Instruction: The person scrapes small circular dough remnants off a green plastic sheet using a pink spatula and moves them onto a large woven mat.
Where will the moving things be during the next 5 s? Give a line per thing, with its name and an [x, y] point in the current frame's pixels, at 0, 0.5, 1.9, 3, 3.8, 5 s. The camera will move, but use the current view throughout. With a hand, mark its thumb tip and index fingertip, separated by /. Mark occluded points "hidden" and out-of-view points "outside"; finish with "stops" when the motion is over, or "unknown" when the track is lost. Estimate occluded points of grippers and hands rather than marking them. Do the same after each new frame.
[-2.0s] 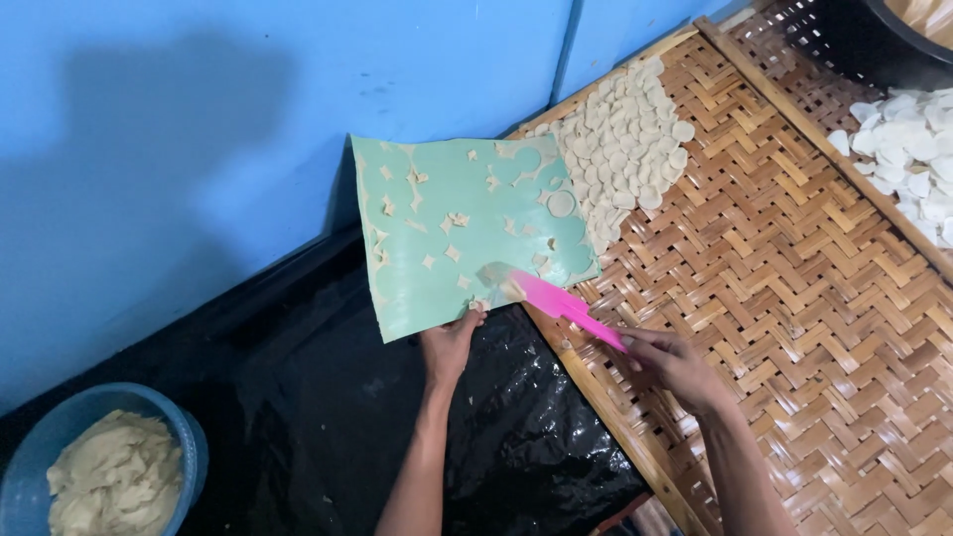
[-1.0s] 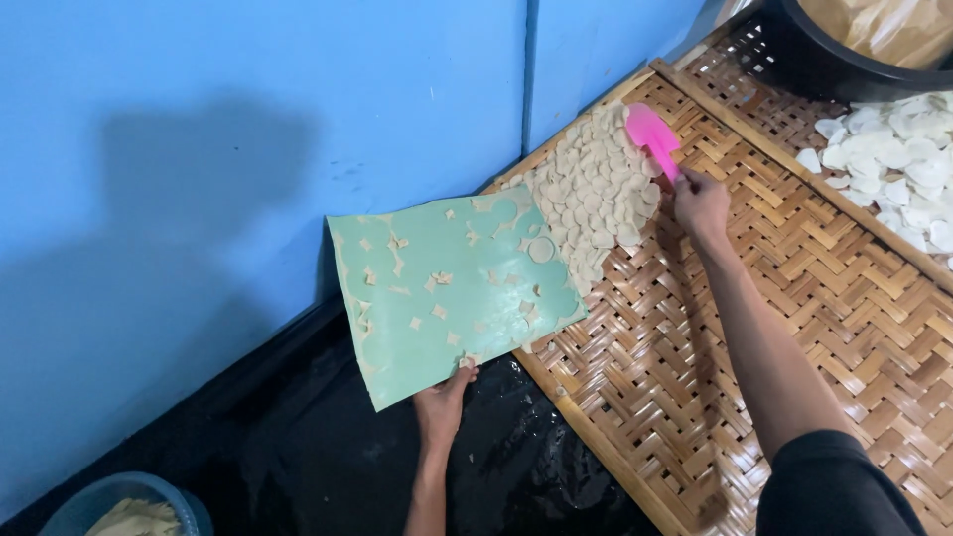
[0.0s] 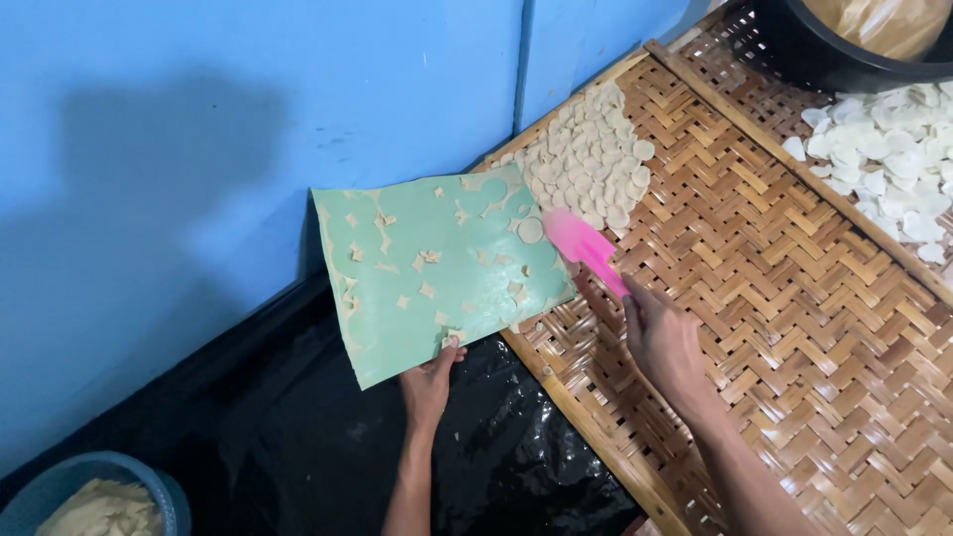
green plastic sheet: [435, 270] [437, 269] [437, 272] [434, 327] [391, 450] [382, 436]
pink spatula: [587, 252] [577, 251] [664, 157] [674, 215] [431, 520] [410, 517]
round dough disc: [530, 229] [529, 231] [630, 126] hidden hidden hidden
left hand: [452, 341]/[450, 334] [452, 339]/[449, 332] [452, 340]/[451, 334] [387, 399]/[400, 388] [318, 489]/[305, 466] [327, 488]/[384, 445]
right hand: [630, 301]/[625, 277] [619, 297]/[615, 275] [686, 205]/[681, 197] [693, 286]/[696, 251] outside outside

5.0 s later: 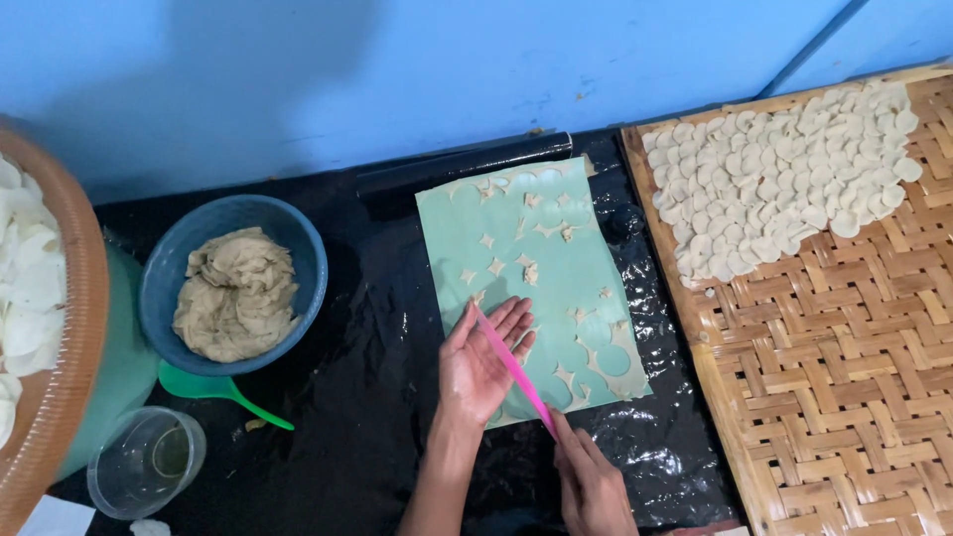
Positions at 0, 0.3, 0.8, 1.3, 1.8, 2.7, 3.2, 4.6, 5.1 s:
green plastic sheet: [529, 287] [529, 287] [518, 294] [520, 294] [520, 292] [517, 286] [516, 292] [471, 270] [467, 274]
pink spatula: [514, 368] [537, 348] [537, 362] [523, 360] [522, 357] [595, 323] [624, 344] [533, 364] [536, 352]
clump of dough scraps: hidden hidden hidden hidden hidden hidden hidden [506, 365] [488, 349]
left hand: [466, 303]/[519, 298] [501, 326]/[503, 310] [467, 320]/[465, 311] [479, 326]/[462, 334] [481, 325]/[464, 336] [443, 316]/[445, 326] [423, 245]/[418, 248] [377, 222]/[384, 210] [375, 227]/[382, 214]
right hand: [562, 455]/[556, 406] [575, 438]/[572, 394] [583, 447]/[579, 399] [573, 446]/[569, 397] [573, 435]/[566, 388] [629, 404]/[629, 377] [658, 424]/[661, 405] [594, 424]/[604, 424] [597, 395]/[601, 395]

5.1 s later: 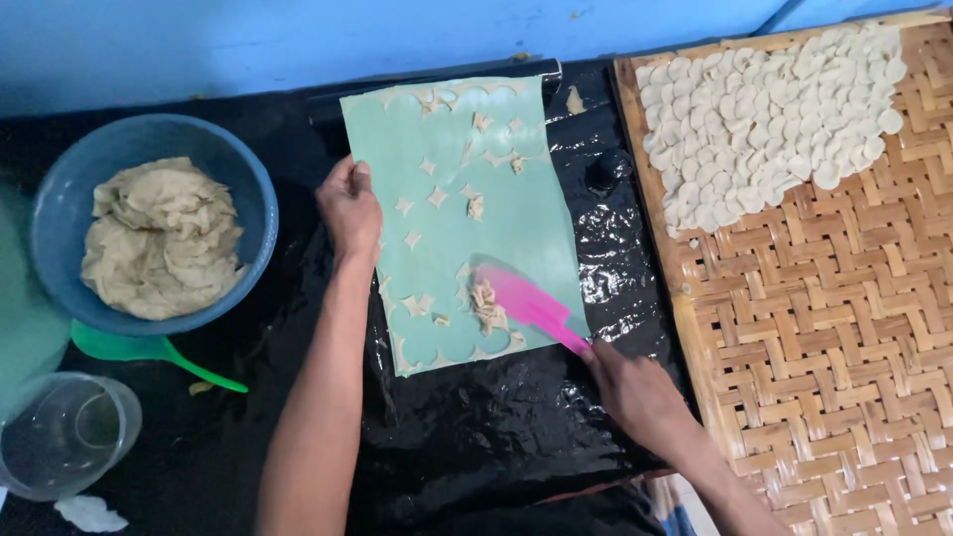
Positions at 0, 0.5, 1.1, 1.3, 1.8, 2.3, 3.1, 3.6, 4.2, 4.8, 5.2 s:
green plastic sheet: [465, 223] [466, 220] [475, 222] [477, 218] [477, 212] [485, 219] [495, 243] [492, 235] [474, 279] [471, 282] [478, 287]
pink spatula: [536, 310] [509, 353] [519, 282] [523, 309] [471, 364] [503, 251] [579, 253] [562, 269] [595, 267] [517, 236] [582, 186]
clump of dough scraps: [485, 305] [458, 328] [451, 268] [451, 271] [451, 271] [469, 270] [470, 297] stops
left hand: [362, 165]/[370, 150] [354, 169]/[360, 152] [368, 167]/[375, 155] [369, 165]/[379, 155] [368, 167]/[377, 157] [375, 165]/[384, 155] [367, 239]/[355, 218] [399, 226]/[422, 243] [415, 355]/[373, 301] stops
right hand: [599, 356]/[601, 355] [556, 413]/[566, 416] [585, 335]/[576, 301] [593, 343]/[588, 318] [543, 364]/[507, 330] [562, 303]/[554, 283] [618, 320]/[620, 316] [601, 328]/[602, 327] [635, 321]/[636, 294] [601, 292]/[567, 247] [619, 240]/[616, 210]

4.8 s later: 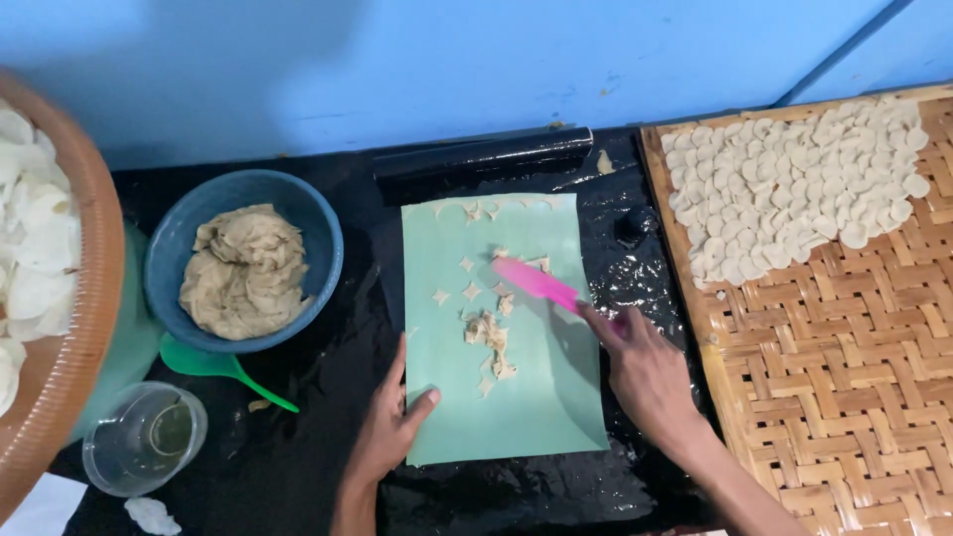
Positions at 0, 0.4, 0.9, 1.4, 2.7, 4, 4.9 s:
green plastic sheet: [499, 328] [506, 332] [516, 332] [516, 330] [521, 324] [525, 302] [531, 296]
pink spatula: [545, 286] [607, 242] [524, 290] [555, 282] [503, 279] [605, 335] [540, 381]
clump of dough scraps: [488, 339] [488, 339] [488, 339] [488, 339] [494, 333] [553, 337] [550, 332]
left hand: [435, 390]/[403, 338] [440, 393]/[409, 338] [449, 392]/[418, 339] [450, 388]/[419, 337] [451, 379]/[424, 327] [449, 364]/[407, 324] [515, 361]/[492, 327]
right hand: [625, 343]/[592, 298] [643, 294]/[640, 265] [592, 320]/[565, 278] [616, 321]/[601, 294] [563, 289]/[550, 275] [675, 376]/[666, 350] [615, 457]/[583, 400]

